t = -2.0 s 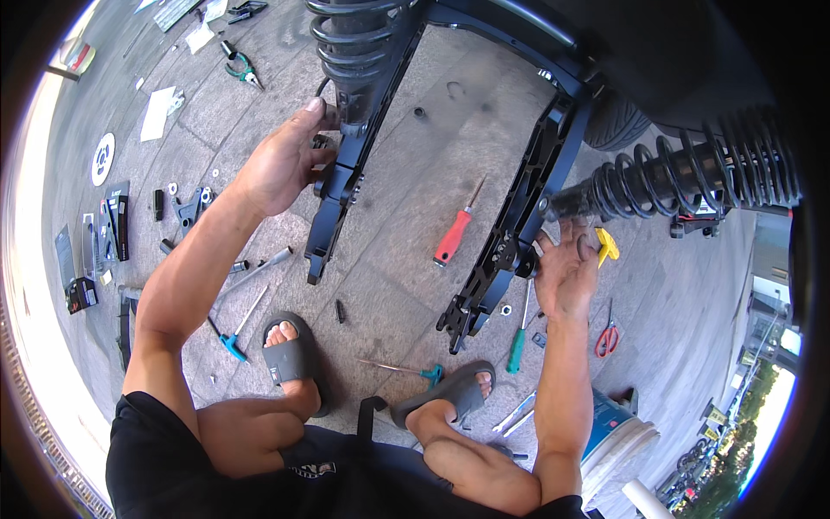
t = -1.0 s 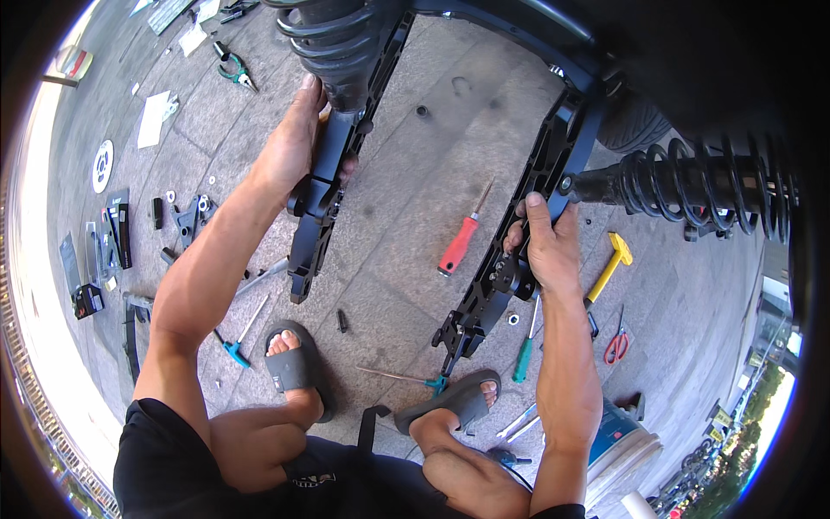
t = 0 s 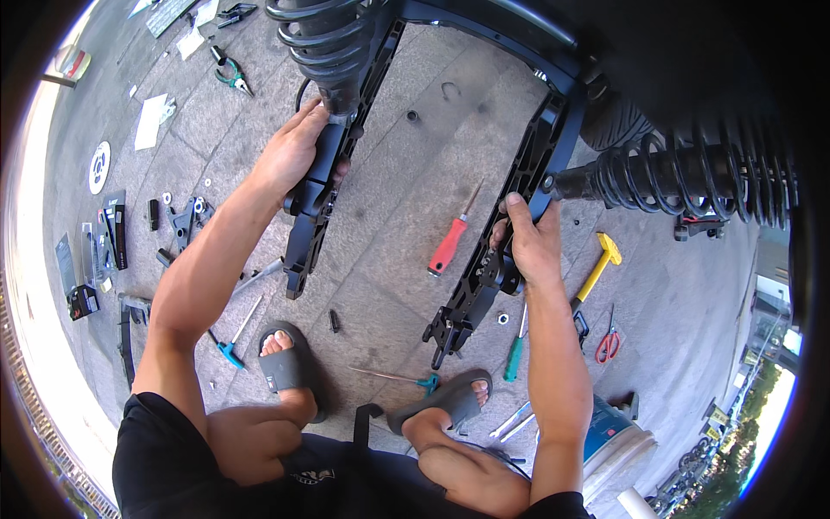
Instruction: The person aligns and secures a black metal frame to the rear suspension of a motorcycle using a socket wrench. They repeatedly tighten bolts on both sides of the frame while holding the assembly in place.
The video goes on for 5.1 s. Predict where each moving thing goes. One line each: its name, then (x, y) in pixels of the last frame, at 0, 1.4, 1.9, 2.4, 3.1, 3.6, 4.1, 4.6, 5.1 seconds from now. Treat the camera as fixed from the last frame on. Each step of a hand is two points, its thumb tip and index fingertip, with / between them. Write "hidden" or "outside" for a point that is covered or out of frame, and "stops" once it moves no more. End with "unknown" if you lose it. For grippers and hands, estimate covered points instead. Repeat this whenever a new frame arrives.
left hand: (325, 104)/(341, 98) (337, 108)/(343, 94) (337, 107)/(341, 96) (331, 108)/(332, 95) (332, 108)/(336, 97) (350, 113)/(351, 97) (352, 107)/(353, 105) (342, 111)/(345, 100) (342, 112)/(345, 101)

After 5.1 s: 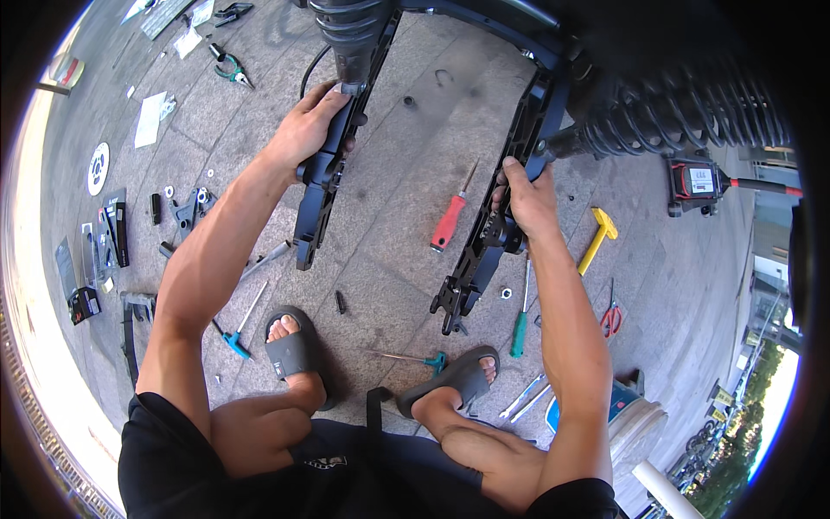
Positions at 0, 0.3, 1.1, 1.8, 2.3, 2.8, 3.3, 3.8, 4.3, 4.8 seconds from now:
left hand: (345, 93)/(347, 85) (346, 93)/(343, 84) (351, 92)/(348, 81) (349, 94)/(346, 82) (350, 94)/(346, 82) (347, 92)/(347, 81) (356, 93)/(358, 86) (356, 95)/(362, 90) (369, 103)/(368, 93) (364, 106)/(347, 86)
right hand: (504, 160)/(519, 157) (507, 155)/(510, 166) (508, 161)/(519, 165) (506, 161)/(517, 164) (506, 161)/(518, 163) (506, 160)/(516, 162) (513, 172)/(524, 164) (516, 173)/(525, 166) (519, 177)/(530, 163) (511, 173)/(517, 167)

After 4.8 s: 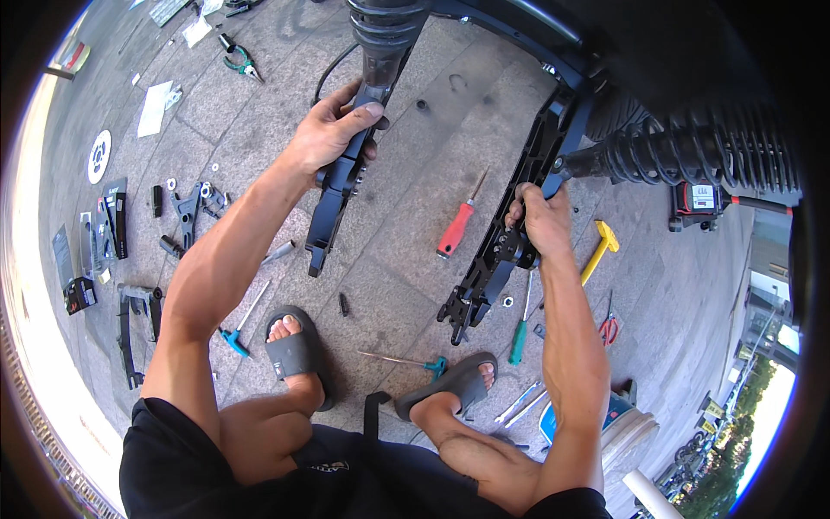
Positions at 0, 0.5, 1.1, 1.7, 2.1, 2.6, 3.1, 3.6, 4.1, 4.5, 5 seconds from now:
black metal swingarm frame: (543, 143) (543, 141) (545, 143) (521, 174) (521, 175) (515, 179) (509, 194) (522, 179) (509, 192) (529, 172) (546, 146)
left hand: (382, 110)/(362, 87) (384, 112)/(362, 85) (388, 124)/(362, 87) outside outside (321, 36)/(330, 39) (346, 242)/(341, 207) (339, 248)/(339, 210) (341, 244)/(338, 207) (340, 238)/(336, 205) (348, 235)/(340, 200)
right hand: (523, 185)/(529, 180) (521, 184)/(528, 179) (527, 226)/(550, 203) (466, 21)/(477, 8) (466, 15)/(472, 7) (465, 23)/(471, 12) (463, 21)/(469, 8) outside outside (437, 0)/outside (434, 116)/(453, 77)

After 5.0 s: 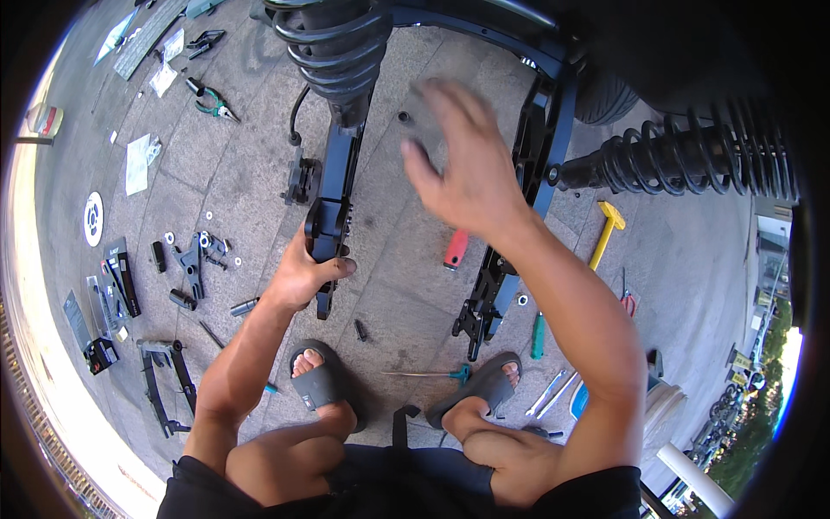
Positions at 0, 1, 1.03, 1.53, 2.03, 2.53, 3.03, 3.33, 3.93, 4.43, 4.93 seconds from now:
black metal swingarm frame: (537, 143) (534, 145) (532, 144) (534, 145) (532, 144) (535, 147) (535, 147) (535, 147) (533, 137) (539, 154) (554, 158)
left hand: (351, 268)/(338, 233) (527, 60)/(519, 36) (524, 63)/(519, 42) (518, 71)/(520, 56) (526, 68)/(521, 52) (527, 73)/(524, 59) (534, 70)/(524, 47) (537, 73)/(528, 41) (501, 193)/(512, 153) (428, 394)/(434, 382) (467, 465)/(480, 464)
right hand: (416, 141)/(428, 95) (499, 225)/(511, 188) (499, 224)/(510, 191) (505, 223)/(512, 198) (503, 215)/(513, 197) (506, 212)/(512, 196) (508, 212)/(514, 197) (506, 210)/(514, 192) (506, 206)/(514, 178) (526, 201)/(525, 198) (544, 206)/(546, 207)

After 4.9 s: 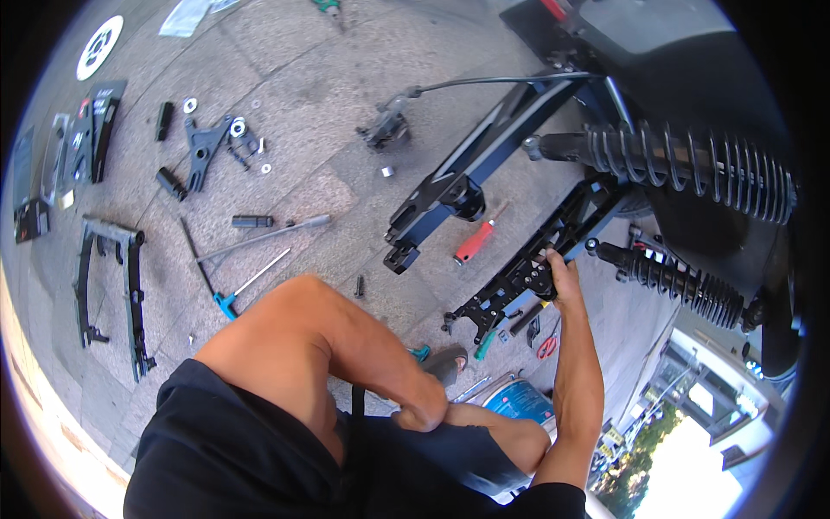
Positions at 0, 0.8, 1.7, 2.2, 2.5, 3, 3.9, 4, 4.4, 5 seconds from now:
black metal swingarm frame: (571, 221) (572, 205) (553, 202) (564, 197) (567, 196) stops
left hand: (425, 436)/(432, 437) (380, 392)/(382, 390) (397, 425)/(403, 403) (491, 467)/(505, 452) (539, 511)/(578, 481) (528, 431)/(566, 384) (552, 497)/(591, 467) (551, 505)/(587, 466) (463, 465)/(473, 447) (434, 486)/(433, 471)
right hand: (548, 249)/(545, 249) (538, 229)/(533, 221) (539, 218)/(533, 202) (540, 214)/(535, 206) (541, 217)/(538, 210) (541, 214)/(543, 206) (543, 214)/(544, 205) (542, 213)/(544, 204) (540, 214)/(544, 207) (538, 215)/(542, 210)

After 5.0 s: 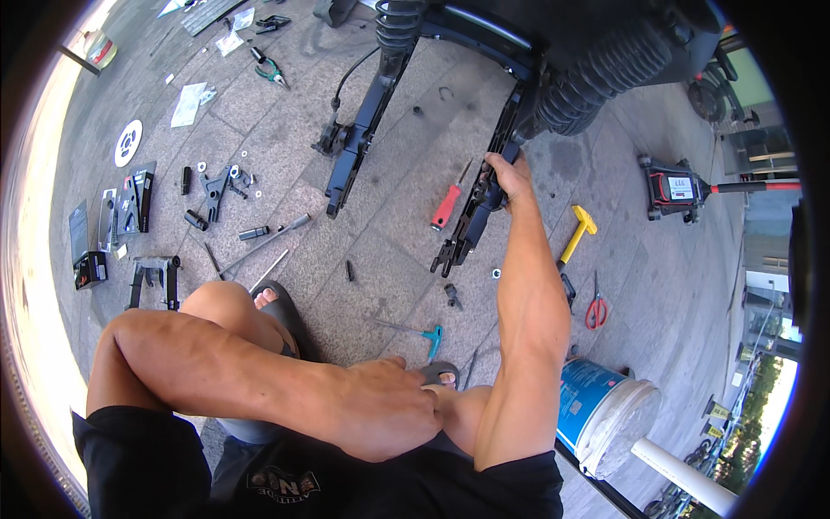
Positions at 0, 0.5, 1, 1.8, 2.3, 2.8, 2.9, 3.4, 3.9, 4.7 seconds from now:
left hand: (399, 439)/(401, 421) (397, 442)/(407, 427) (382, 445)/(391, 428) (388, 440)/(389, 420) (388, 439)/(392, 419) (393, 433)/(395, 415) (395, 433)/(396, 414) (398, 432)/(398, 413) (399, 434)/(400, 413) (446, 426)/(456, 403)

